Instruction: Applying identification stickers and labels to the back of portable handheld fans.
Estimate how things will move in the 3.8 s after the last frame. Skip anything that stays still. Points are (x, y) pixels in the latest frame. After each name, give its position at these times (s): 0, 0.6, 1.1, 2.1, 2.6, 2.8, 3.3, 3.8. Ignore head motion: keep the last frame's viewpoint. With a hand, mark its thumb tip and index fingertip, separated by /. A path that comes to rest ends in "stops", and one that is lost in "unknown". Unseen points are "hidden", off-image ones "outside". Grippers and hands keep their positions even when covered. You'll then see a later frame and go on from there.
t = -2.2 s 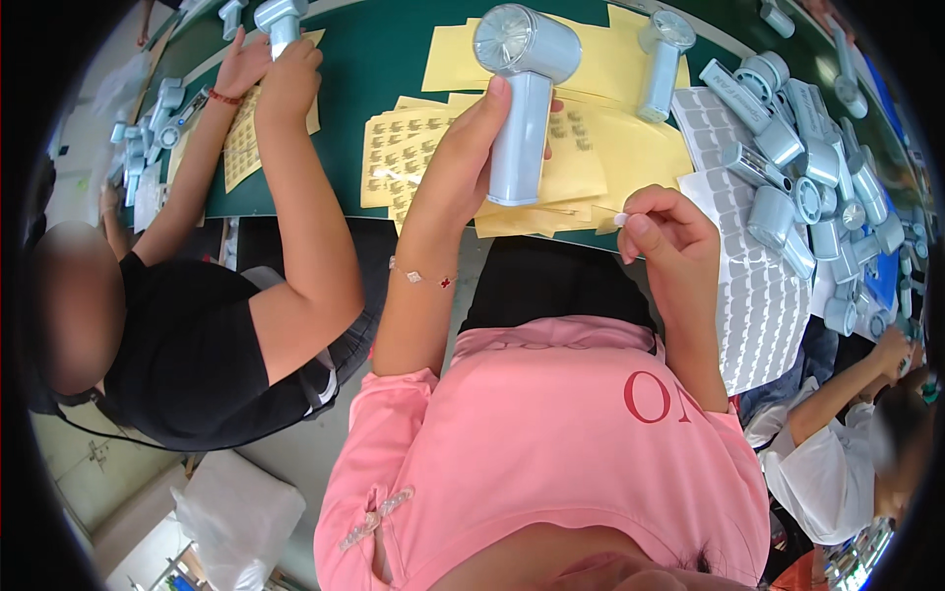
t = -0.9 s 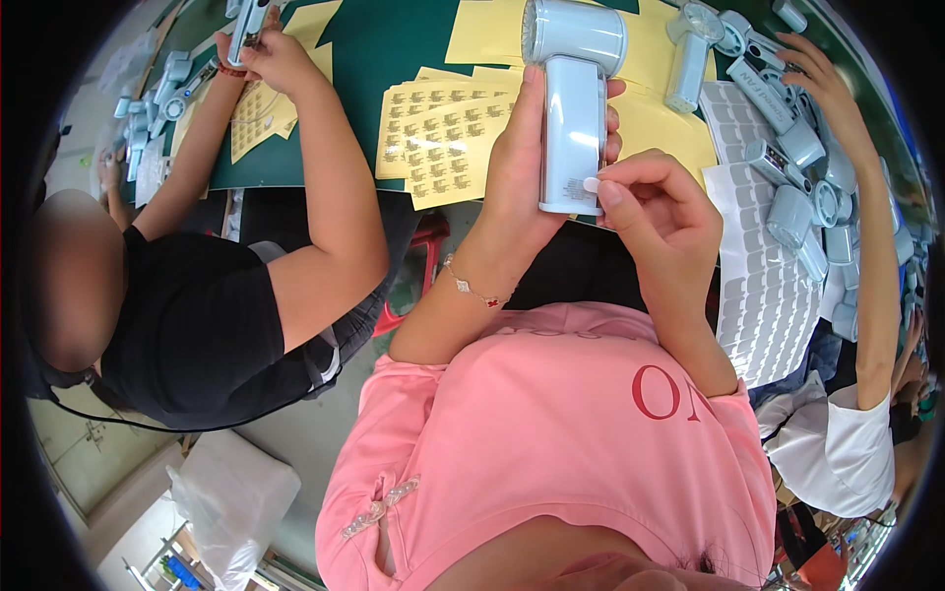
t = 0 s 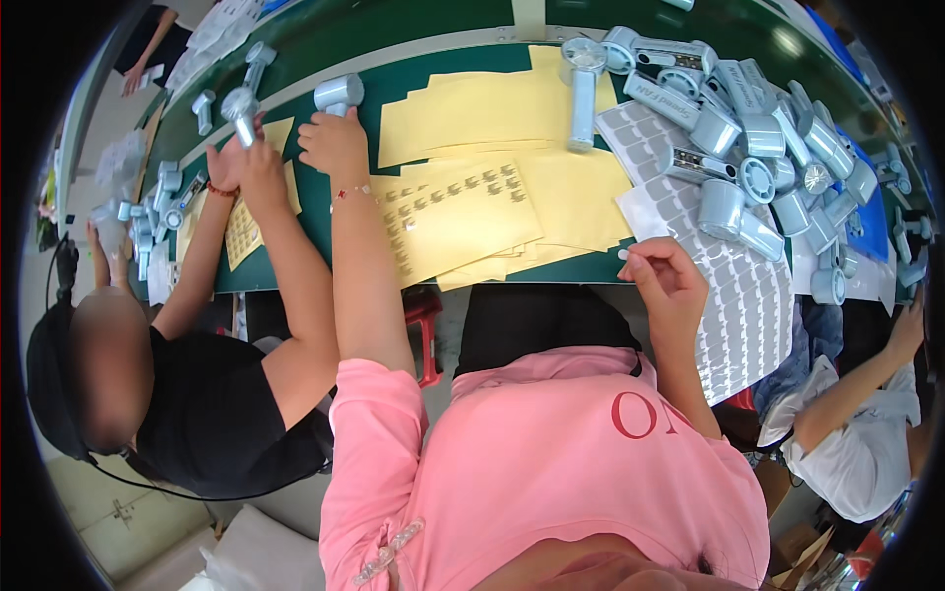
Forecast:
light blue handheld fan: (582, 92) (560, 80) (472, 156) (488, 151) (488, 167) (486, 173) (487, 179) (468, 179)
small white sticker tab: (623, 254) (620, 246) (537, 176) (561, 233) (519, 239) (513, 244) (510, 246) (593, 190)
left hand: (355, 100)/(319, 118) (560, 77)/(561, 95) (481, 150)/(482, 155) (482, 136)/(508, 145) (445, 144)/(514, 148) (443, 148)/(513, 151) (443, 153)/(513, 158) (424, 153)/(490, 154)
right hand: (632, 258)/(631, 250) (624, 249)/(623, 240) (542, 175)/(544, 170) (563, 233)/(561, 228) (530, 238)/(527, 225) (525, 242)/(522, 227) (520, 246)/(520, 233) (593, 200)/(596, 191)

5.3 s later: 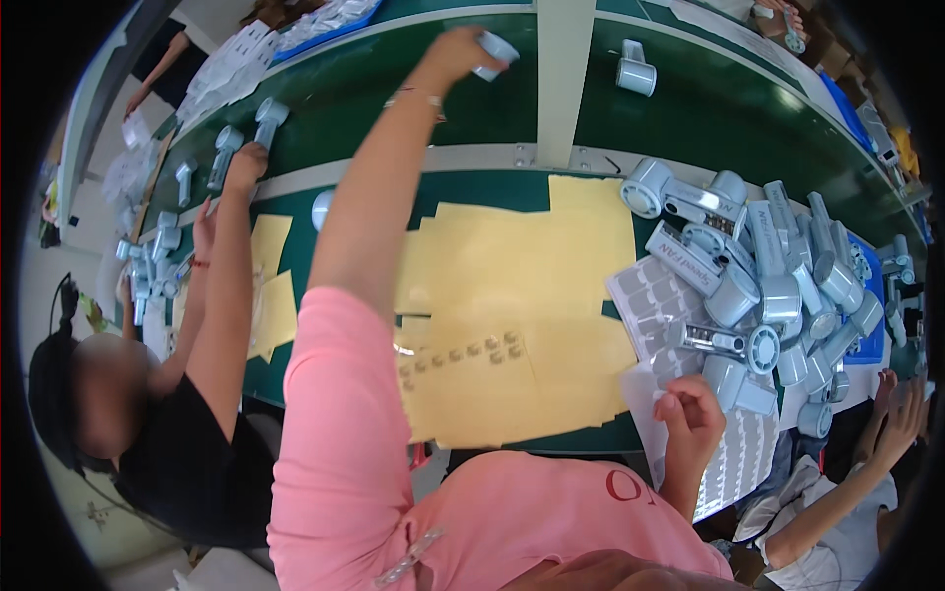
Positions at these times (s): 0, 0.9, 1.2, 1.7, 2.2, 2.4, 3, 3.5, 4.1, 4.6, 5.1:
light blue handheld fan: (493, 55) (417, 390) (430, 337) (494, 324) (518, 363) (543, 361) (566, 354) (570, 346) (570, 338) (521, 383) (517, 411)
small white sticker tab: (659, 394) (500, 344) (517, 360) (567, 363) (574, 354) (604, 342) hidden hidden (608, 389) (590, 455) (539, 474)
left hand: (494, 66)/(484, 38) (363, 367)/(440, 323) (436, 324)/(440, 322) (515, 343)/(479, 334) (534, 366)/(512, 350) (569, 372)/(527, 356) (596, 367)/(556, 343) (591, 349)/(563, 343) (589, 336)/(560, 326) (478, 334)/(567, 354) (455, 356)/(564, 373)
right hand: (661, 397)/(667, 388) (535, 345)/(530, 325) (526, 361)/(524, 354) (574, 367)/(577, 356) (587, 356)/(591, 349) (617, 347)/(621, 336) (635, 347)/(639, 337) (605, 348)/(614, 335) (615, 391)/(626, 379) (595, 455)/(608, 436) (550, 476)/(562, 459)

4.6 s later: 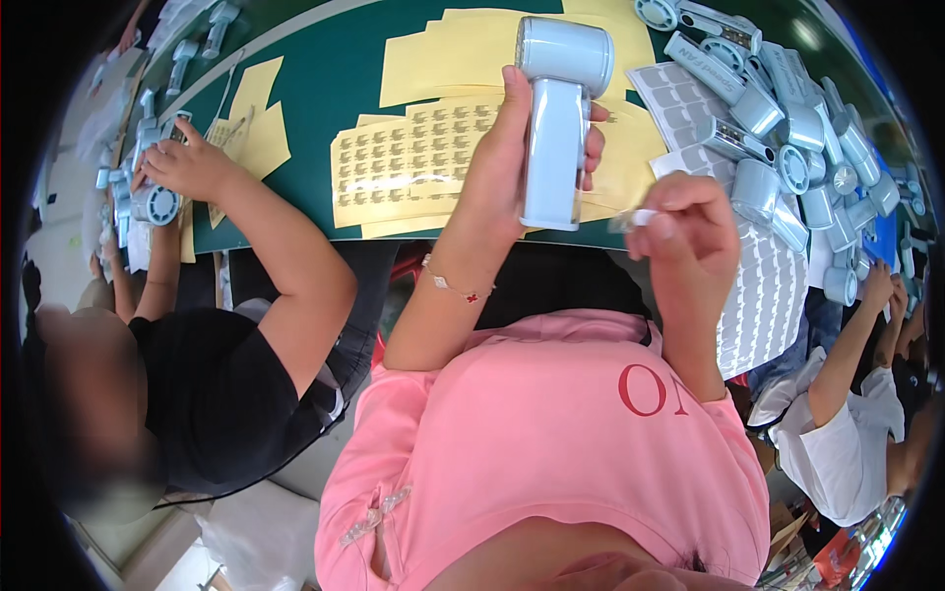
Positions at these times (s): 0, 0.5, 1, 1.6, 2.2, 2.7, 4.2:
light blue handheld fan: (558, 121) (552, 146) (546, 150) (549, 156) (496, 80) (369, 16) (344, 52)
small white sticker tab: (642, 217) (586, 235) (585, 240) (582, 237) (653, 189) hidden (637, 2)
left hand: (508, 65)/(602, 117) (483, 79)/(604, 123) (478, 82)/(601, 125) (474, 89)/(599, 126) (419, 34)/(528, 63) (406, 11)/(353, 10) (387, 208)/(519, 161)
right hand: (649, 217)/(661, 193) (599, 238)/(614, 210) (598, 244)/(611, 217) (591, 242)/(605, 217) (662, 197)/(677, 185) (692, 226)/(705, 218) (666, 19)/(663, 9)

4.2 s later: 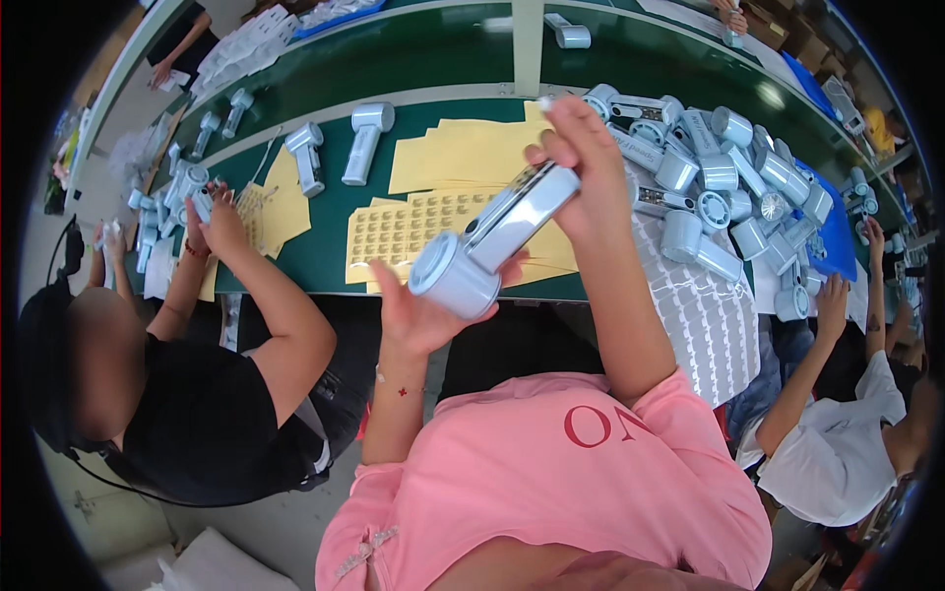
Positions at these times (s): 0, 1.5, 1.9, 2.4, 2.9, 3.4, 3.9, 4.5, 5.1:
light blue fan with open handle: (495, 236) (434, 146) stops
light blue handheld fan: hidden (526, 187) (504, 174) (501, 202) (498, 208) (495, 210) (495, 214) (489, 221) (390, 144)
small white sticker tab: (545, 103) hidden (580, 244) (529, 263) (521, 270) (520, 271) (515, 270) (573, 224) hidden
left hand: (386, 253)/(478, 227) (542, 175)/(520, 202) (517, 158)/(509, 186) (457, 169)/(543, 191) (456, 170)/(547, 194) (451, 173)/(543, 193) (449, 178)/(542, 195) (438, 182)/(537, 209) (404, 149)/(363, 145)
right hand: (563, 111)/(562, 104) (550, 248)/(552, 242) (588, 242)/(591, 235) (539, 259)/(546, 243) (529, 272)/(538, 245) (528, 272)/(537, 243) (524, 272)/(533, 240) (578, 236)/(588, 214) (652, 251)/(663, 235)

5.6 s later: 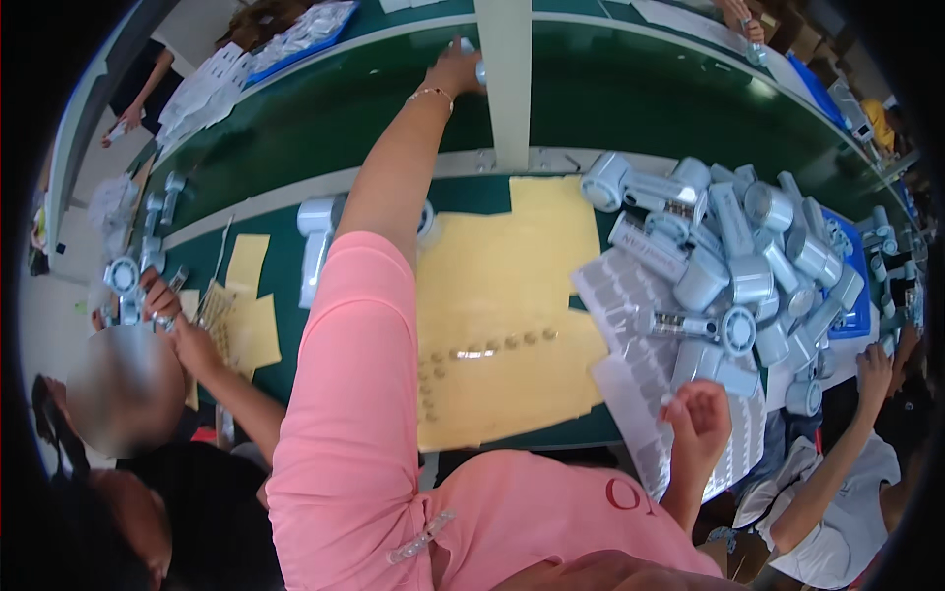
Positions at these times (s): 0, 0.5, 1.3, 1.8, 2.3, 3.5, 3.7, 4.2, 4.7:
light blue handheld fan: (472, 62) (386, 89) (468, 407) (542, 309) (539, 305) (562, 309) (588, 317) (504, 384) (500, 405)
small white sticker tab: hidden hidden (557, 377) hidden hidden (603, 387) (591, 404) (548, 458) (520, 460)
left hand: (498, 79)/(492, 44) (336, 67)/(368, 72) (450, 378)/(513, 344) (561, 322)/(531, 320) (556, 313)/(536, 317) (580, 332)/(540, 314) (578, 352)/(545, 315) (467, 338)/(558, 354) (465, 362)/(551, 357)
right hand: (670, 405)/(687, 390) (690, 394)/(702, 386) (586, 379)/(593, 368) (579, 313)/(586, 302) (573, 311)/(577, 297) (608, 389)/(620, 362) (624, 394)/(635, 367) (554, 460)/(567, 421) (529, 465)/(541, 430)

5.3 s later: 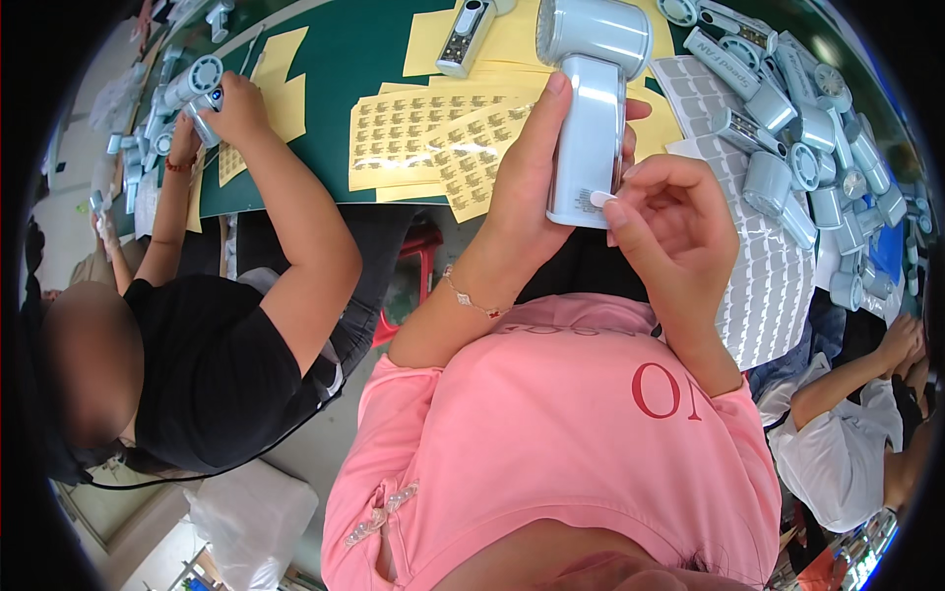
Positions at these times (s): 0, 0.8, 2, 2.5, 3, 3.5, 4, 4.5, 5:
light blue handheld fan: (591, 111) (371, 3) (383, 32) stops
light blue handheld fan: (715, 19) (715, 19) (688, 142) (532, 107) (569, 79) (574, 79) (553, 52) (540, 65) (565, 93)
small white sticker tab: (601, 198) hidden (808, 130) (720, 119) (657, 120) (612, 123) (650, 143) (638, 159) (591, 180)
left hand: (546, 71)/(637, 103) (395, 18)/(355, 39) (679, 145)/(714, 103) (496, 72)/(563, 104) (585, 63)/(555, 91) (583, 61)/(558, 96) (577, 43)/(539, 66) (489, 16)/(582, 57) (499, 36)/(610, 79)
right hand: (613, 208)/(630, 173) (717, 206)/(727, 194) (820, 153)/(819, 132) (611, 128)/(602, 119) (609, 95)/(613, 90) (604, 127)/(604, 119) (663, 145)/(660, 136) (650, 159)/(651, 146) (608, 182)/(614, 163)

